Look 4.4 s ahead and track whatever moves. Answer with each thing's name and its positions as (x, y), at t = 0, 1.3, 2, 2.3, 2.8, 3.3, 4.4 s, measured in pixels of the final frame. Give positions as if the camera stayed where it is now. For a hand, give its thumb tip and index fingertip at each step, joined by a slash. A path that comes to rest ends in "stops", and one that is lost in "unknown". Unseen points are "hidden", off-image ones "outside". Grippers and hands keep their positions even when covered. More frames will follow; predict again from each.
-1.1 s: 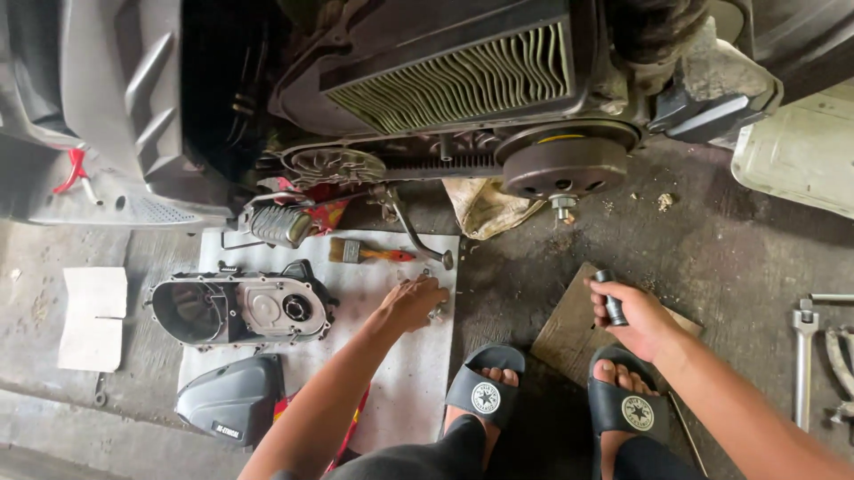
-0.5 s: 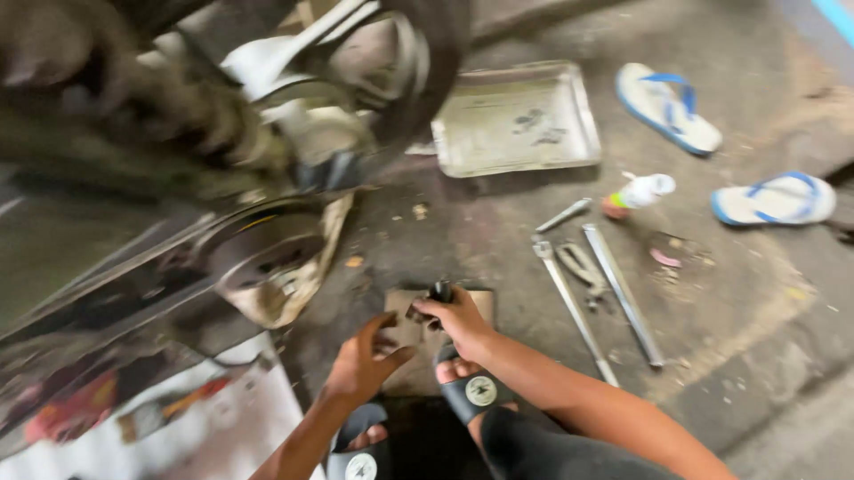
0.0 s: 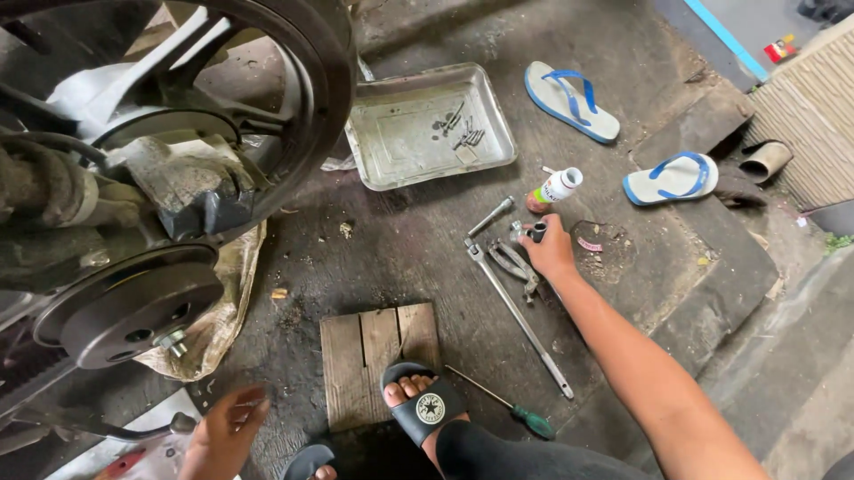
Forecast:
dark deep socket: (538, 232) (536, 238) (522, 241) (519, 243) (514, 248) stops
short chrome socket extension bar: (491, 216) (491, 216) (491, 216) (490, 217) (488, 200) (568, 261) (556, 263)
left hand: (265, 414)/(262, 393) (269, 414)/(266, 398) (268, 416)/(266, 403) (268, 415)/(265, 400) (286, 392)/(283, 373) (298, 384)/(299, 361) (292, 396)/(291, 375)
right hand: (524, 239)/(545, 222) (529, 252)/(541, 232) (530, 249)/(533, 233) (512, 221)/(507, 208) (489, 202)/(483, 190) (583, 257)/(587, 248) (568, 298)/(569, 279)

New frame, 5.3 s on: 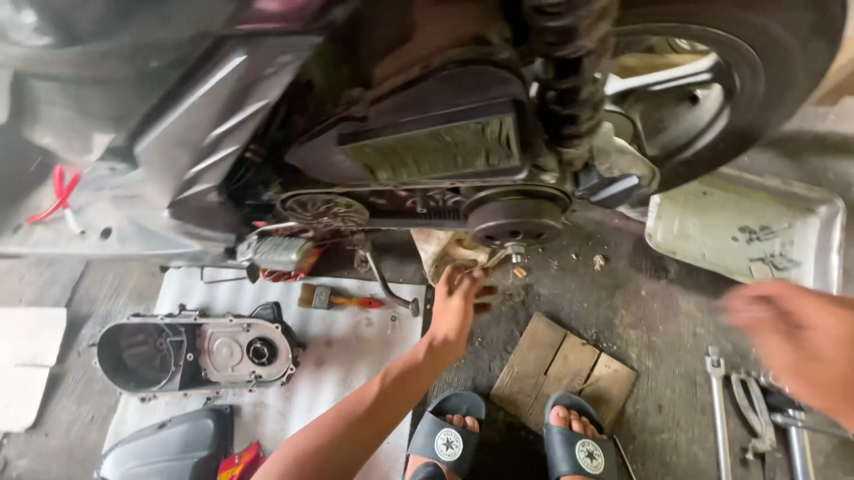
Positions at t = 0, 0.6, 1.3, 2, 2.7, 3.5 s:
metal transmission cover: (196, 355) (196, 355) (196, 355) (196, 355) (196, 355) (214, 347)
left hand: (481, 272)/(478, 264) (479, 271)/(474, 220) (421, 231)/(415, 211) (634, 202)/(622, 138) (77, 345)/(79, 326) (119, 352)/(126, 346)
right hand: (757, 293)/(778, 269) (553, 254)/(558, 218) (526, 256)/(544, 193) (579, 191)/(536, 136) unknown

